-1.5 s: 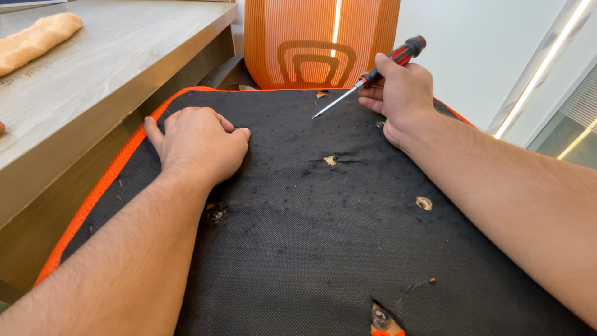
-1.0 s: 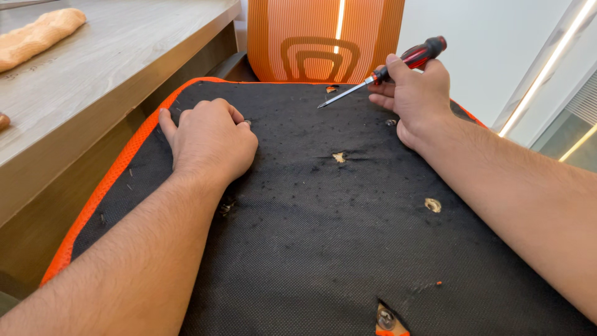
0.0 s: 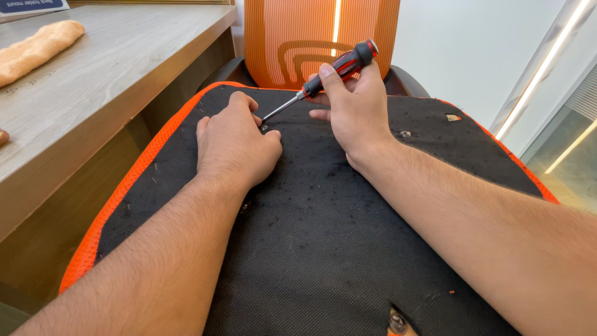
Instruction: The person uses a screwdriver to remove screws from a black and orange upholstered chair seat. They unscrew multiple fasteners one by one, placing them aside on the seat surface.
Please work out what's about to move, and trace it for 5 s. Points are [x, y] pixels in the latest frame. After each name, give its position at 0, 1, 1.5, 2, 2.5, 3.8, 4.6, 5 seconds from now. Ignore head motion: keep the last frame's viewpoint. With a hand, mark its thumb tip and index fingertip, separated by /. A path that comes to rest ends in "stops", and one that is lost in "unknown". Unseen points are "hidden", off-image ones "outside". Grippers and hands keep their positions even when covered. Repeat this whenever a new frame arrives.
red and black screwdriver: [319, 82] [311, 77] [291, 60] [293, 56] [294, 57] [289, 57] [276, 64] [268, 63]
left hand: [273, 139]/[253, 110] [272, 143]/[250, 112] [278, 138]/[264, 124] [229, 134]/[216, 103] [225, 139]/[205, 108] [281, 122]/[278, 121] [275, 114]/[268, 112] [272, 107]/[267, 104]
right hand: [327, 67]/[332, 68] [312, 67]/[325, 53] [285, 60]/[279, 66] [283, 63]/[276, 74] [289, 53]/[279, 75] [283, 69]/[270, 63] [273, 82]/[267, 65] [271, 84]/[267, 69]

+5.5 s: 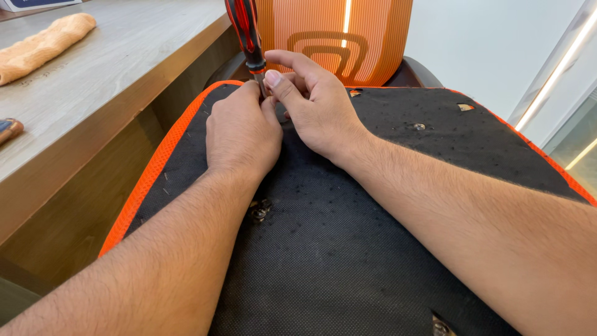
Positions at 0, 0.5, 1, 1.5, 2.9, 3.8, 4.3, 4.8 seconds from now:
red and black screwdriver: [253, 51] [264, 52] [275, 55] [283, 54] [270, 57] [279, 54] [279, 53] [311, 56]
left hand: [273, 95]/[268, 105] [275, 95]/[273, 105] [279, 94]/[277, 100] [280, 87]/[278, 96] [277, 104]/[274, 101] [278, 106]/[270, 109] [278, 103]/[272, 103] [275, 128]/[263, 117]
right hand: [272, 80]/[267, 57] [266, 80]/[270, 51] [270, 77]/[268, 76] [275, 72]/[271, 86] [269, 81]/[267, 82] [274, 77]/[271, 78] [281, 68]/[276, 62] [301, 57]/[297, 68]

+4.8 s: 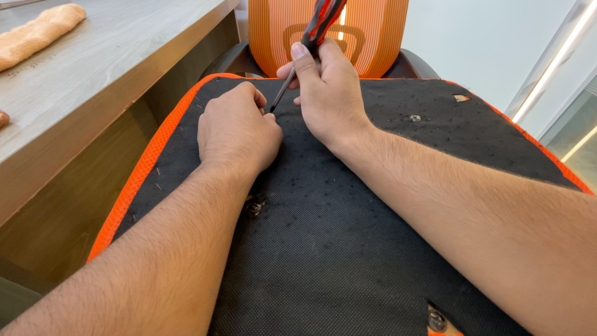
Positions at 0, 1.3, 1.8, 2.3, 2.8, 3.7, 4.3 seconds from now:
red and black screwdriver: [308, 47] [331, 64] [331, 67] [331, 66] [336, 67] stops
right hand: [298, 47]/[294, 59] [320, 60]/[316, 71] [320, 60]/[314, 75] [320, 61]/[313, 78] [332, 59]/[322, 74] stops

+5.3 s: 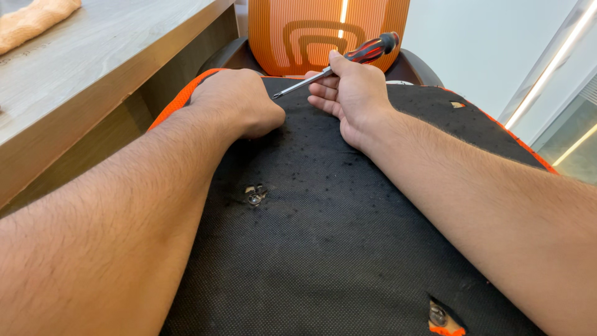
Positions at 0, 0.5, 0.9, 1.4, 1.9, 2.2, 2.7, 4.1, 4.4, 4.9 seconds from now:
red and black screwdriver: [338, 64] [338, 64] [339, 62] [338, 62] [339, 62] [339, 62] [340, 62] [341, 62] [340, 61] [339, 51]
left hand: [261, 118]/[254, 115] [264, 120]/[253, 111] [263, 113]/[257, 116] [266, 116]/[258, 113] [271, 118]/[261, 105] [271, 116]/[248, 74] [265, 112]/[240, 73] [275, 106]/[258, 108] [277, 106]/[255, 114] [267, 122]/[270, 116]
right hand: [337, 53]/[324, 69] [337, 52]/[325, 70] [339, 50]/[326, 68] [339, 50]/[326, 68] [340, 48]/[324, 66] [339, 49]/[324, 67] [340, 49]/[326, 66] [343, 49]/[329, 67] [342, 47]/[327, 66] [336, 41]/[325, 57]

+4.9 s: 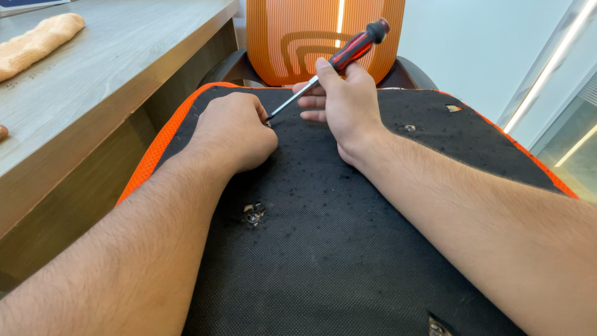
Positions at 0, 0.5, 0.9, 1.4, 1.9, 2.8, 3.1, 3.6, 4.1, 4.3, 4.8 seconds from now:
red and black screwdriver: [328, 69] [317, 57] [320, 59] [322, 54] [332, 65] [331, 59] [330, 63] [328, 68] stops
left hand: [260, 138]/[264, 131] [262, 131]/[260, 125] [262, 132]/[259, 126] [275, 127]/[261, 121] [261, 128]/[268, 125] [258, 126]/[258, 116] [257, 128]/[259, 117] [262, 129]/[264, 120] stops
right hand: [325, 60]/[316, 74] [308, 54]/[310, 52] [312, 54]/[313, 55] [310, 53]/[314, 52] [318, 63]/[318, 69] [316, 62]/[317, 70] [314, 68]/[374, 26] [333, 43]/[345, 45] [362, 31]/[378, 7] [358, 34]/[378, 30] [362, 34]/[376, 22]

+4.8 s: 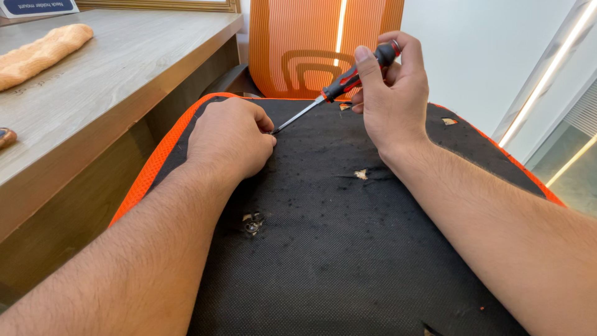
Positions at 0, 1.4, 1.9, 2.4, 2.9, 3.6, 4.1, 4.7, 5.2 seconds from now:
red and black screwdriver: [336, 88] [332, 97] [331, 96] [331, 95] [327, 91] [322, 81] [317, 80] [297, 71] [311, 77]
left hand: [270, 143]/[270, 134] [256, 149]/[268, 137] [255, 143]/[268, 135] stops
right hand: [366, 56]/[379, 45] [349, 67]/[378, 43] [349, 70]/[375, 39] [344, 73]/[371, 52] [335, 72]/[371, 35] [302, 70]/[307, 67] [303, 80]/[297, 78] [281, 67]/[276, 76] [296, 77]/[289, 72]

